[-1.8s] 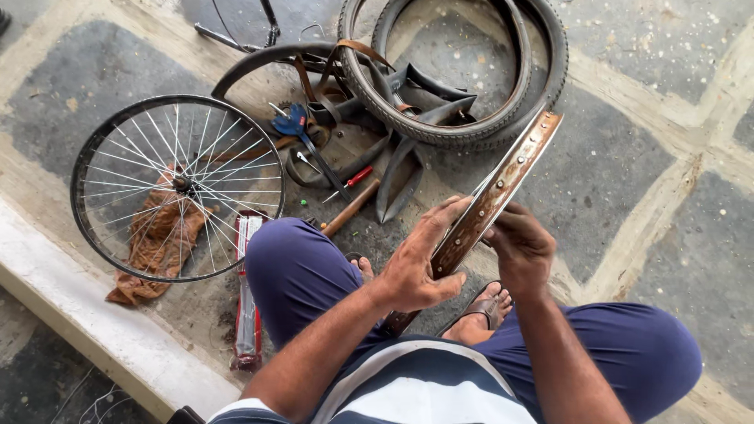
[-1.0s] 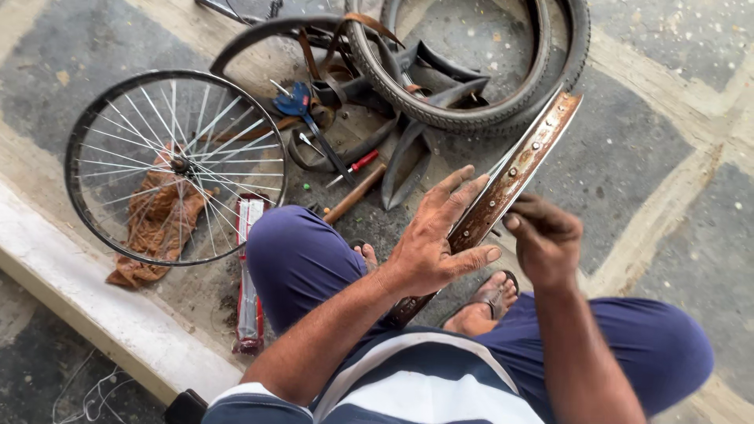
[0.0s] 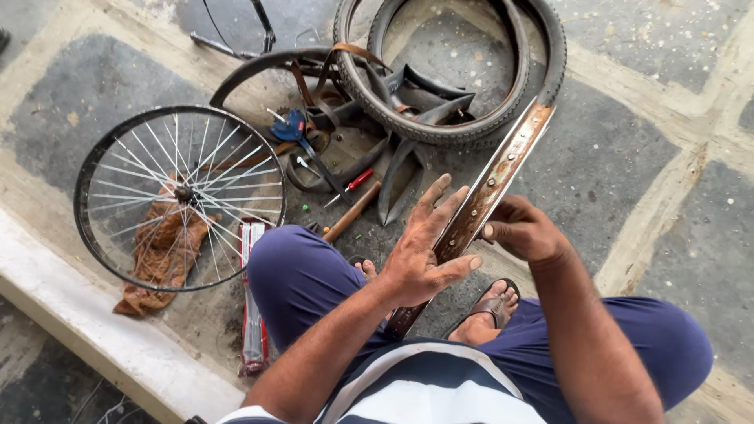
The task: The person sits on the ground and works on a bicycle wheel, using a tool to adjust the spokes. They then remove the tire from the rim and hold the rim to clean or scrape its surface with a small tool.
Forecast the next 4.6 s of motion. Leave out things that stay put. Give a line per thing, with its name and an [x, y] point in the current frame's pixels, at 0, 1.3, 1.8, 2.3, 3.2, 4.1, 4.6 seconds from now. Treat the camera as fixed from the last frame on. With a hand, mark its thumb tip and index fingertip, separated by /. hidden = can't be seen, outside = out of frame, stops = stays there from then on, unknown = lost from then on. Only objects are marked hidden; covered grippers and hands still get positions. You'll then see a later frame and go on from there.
left hand: [475, 265]/[460, 189] [486, 271]/[474, 194] [477, 267]/[463, 191] [474, 269]/[459, 192] [500, 210]/[491, 123] [476, 269]/[453, 191] [474, 269]/[456, 193]
right hand: [483, 236]/[469, 213] [466, 214]/[470, 195] [471, 228]/[466, 208] [474, 220]/[467, 205] [491, 209]/[482, 205] [460, 219]/[486, 219] [471, 231]/[460, 207]

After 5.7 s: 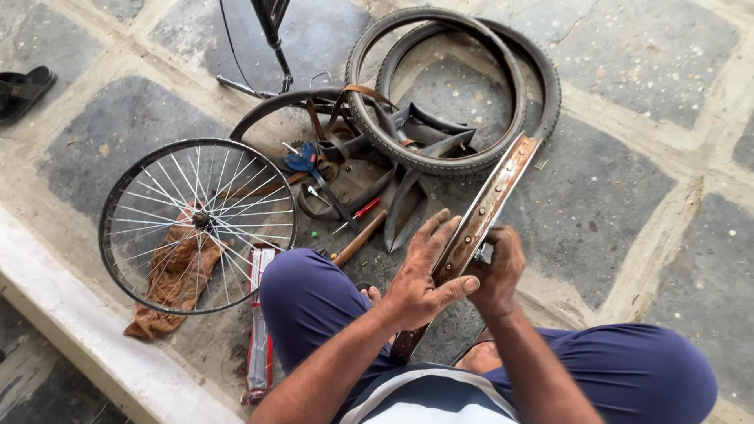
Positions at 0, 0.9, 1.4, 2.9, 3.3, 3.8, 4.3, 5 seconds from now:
left hand: [473, 287]/[454, 219] [471, 286]/[444, 216] [470, 285]/[443, 218] [472, 285]/[448, 217] [473, 285]/[445, 215] [477, 290]/[442, 215] [475, 288]/[443, 216] [494, 244]/[480, 167]
right hand: [465, 245]/[481, 230] [467, 245]/[478, 236] [467, 247]/[480, 230] [474, 254]/[470, 230] [470, 246]/[480, 239] [464, 244]/[480, 229] [479, 253]/[465, 227] [491, 246]/[488, 256]

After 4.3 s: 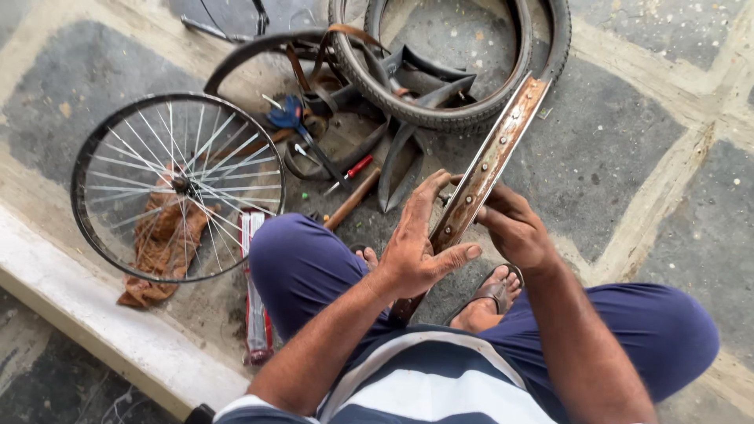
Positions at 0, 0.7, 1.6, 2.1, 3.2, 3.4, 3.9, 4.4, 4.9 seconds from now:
rusty spoked bicycle wheel: [470, 200] [469, 208] [461, 213] [458, 229] [476, 209] [470, 206] [468, 208] [475, 208] [475, 206]
left hand: [474, 256]/[441, 178] [496, 208]/[483, 122] [466, 262]/[453, 179] [472, 265]/[457, 185] [482, 270]/[465, 185] [478, 268]/[462, 181] [473, 270]/[459, 183] [484, 270]/[470, 184] [481, 268]/[466, 183]
right hand: [479, 217]/[465, 190] [492, 210]/[488, 220] [459, 205]/[477, 200] [483, 212]/[462, 195] [481, 191]/[491, 204] [477, 210]/[487, 204] [469, 217]/[464, 193] [461, 205]/[464, 178] [474, 213]/[472, 194]

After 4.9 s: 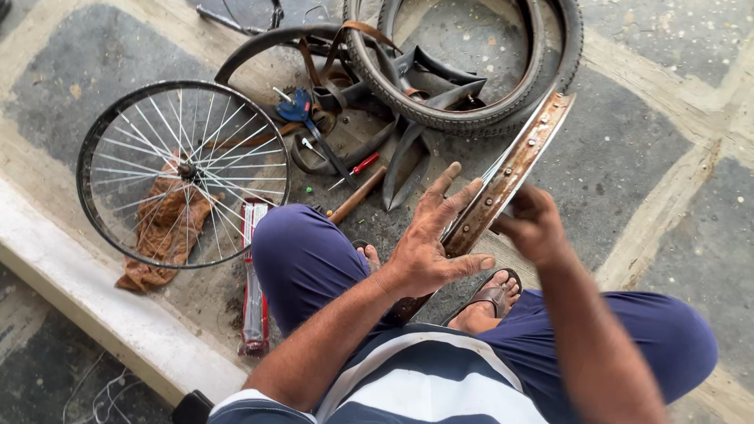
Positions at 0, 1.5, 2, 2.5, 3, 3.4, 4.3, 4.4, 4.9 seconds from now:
rusty spoked bicycle wheel: [485, 208] [478, 209] [476, 210] [465, 215] [472, 215] [478, 215] [476, 208] stops
small metal spoke wrench: hidden [516, 191] hidden hidden hidden hidden [496, 218] stops
left hand: [492, 271]/[478, 185] [497, 218]/[491, 129] [491, 250]/[468, 170] [489, 252]/[458, 172] [496, 258]/[462, 172] [496, 259]/[462, 173] [492, 251]/[458, 170] stops
right hand: [483, 216]/[482, 196] [516, 194]/[516, 179] [497, 203]/[486, 194] [490, 204]/[476, 191] [483, 219]/[485, 202] [485, 217]/[484, 198] [481, 209]/[495, 199] [484, 211]/[483, 201] [500, 211]/[482, 192]

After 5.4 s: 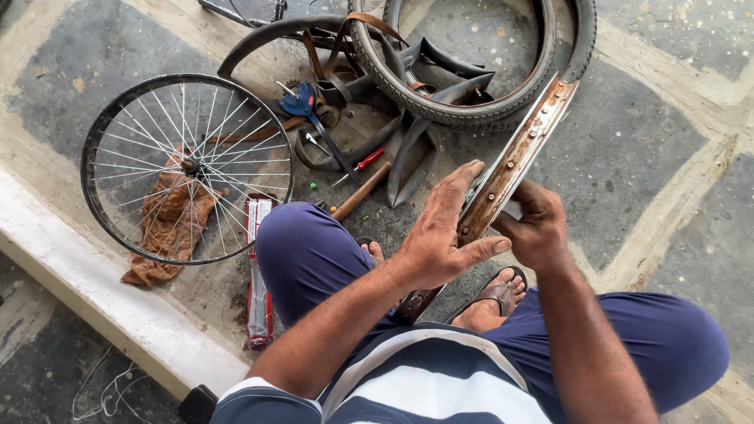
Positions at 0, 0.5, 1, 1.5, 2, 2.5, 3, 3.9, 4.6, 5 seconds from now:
rusty spoked bicycle wheel: [488, 201] [486, 201] [488, 201] [486, 200] [483, 199] [485, 195] [481, 202] [478, 207] stops
left hand: [505, 248]/[474, 164] [501, 247]/[469, 164] [501, 247]/[471, 166] [498, 246]/[467, 166] [495, 248]/[464, 167] [496, 245]/[464, 169] [493, 248]/[464, 172] [493, 250]/[463, 174] [505, 226]/[472, 144] [496, 212]/[493, 124]
right hand: [490, 204]/[495, 187] [494, 210]/[489, 192] [487, 199]/[508, 203] [487, 214]/[487, 185] [497, 206]/[486, 191] [480, 198]/[499, 190] [484, 215]/[479, 197] [488, 212]/[482, 191] [488, 213]/[487, 198] [496, 209]/[496, 198]

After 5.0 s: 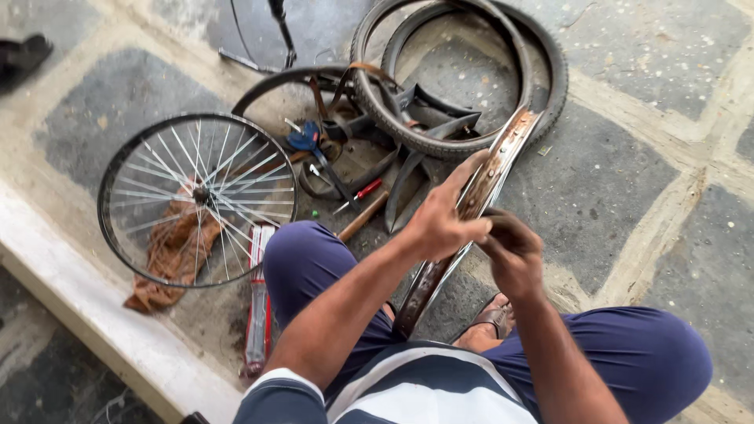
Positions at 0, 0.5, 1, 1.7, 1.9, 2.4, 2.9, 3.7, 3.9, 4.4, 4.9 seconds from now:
rusty spoked bicycle wheel: [468, 221] [471, 218] [468, 216] [471, 221] [475, 225] [477, 225] [472, 215] [483, 216] [478, 218] [475, 217] [491, 209]
left hand: [484, 223]/[479, 145] [471, 257]/[462, 183] [476, 253]/[457, 185] [481, 257]/[462, 190] [487, 259]/[467, 190] [488, 258]/[469, 190] [486, 251]/[463, 184] [491, 255]/[477, 186] [485, 254]/[471, 185] [488, 247]/[472, 176] [477, 260]/[476, 178]
right hand: [486, 224]/[486, 214] [497, 207]/[484, 192] [500, 216]/[486, 200] [475, 222]/[484, 203] [479, 213]/[494, 209] [475, 217]/[471, 197] [479, 227]/[489, 214] [476, 211]/[484, 192] [487, 227]/[477, 202] [492, 219]/[493, 207] [504, 214]/[505, 200]

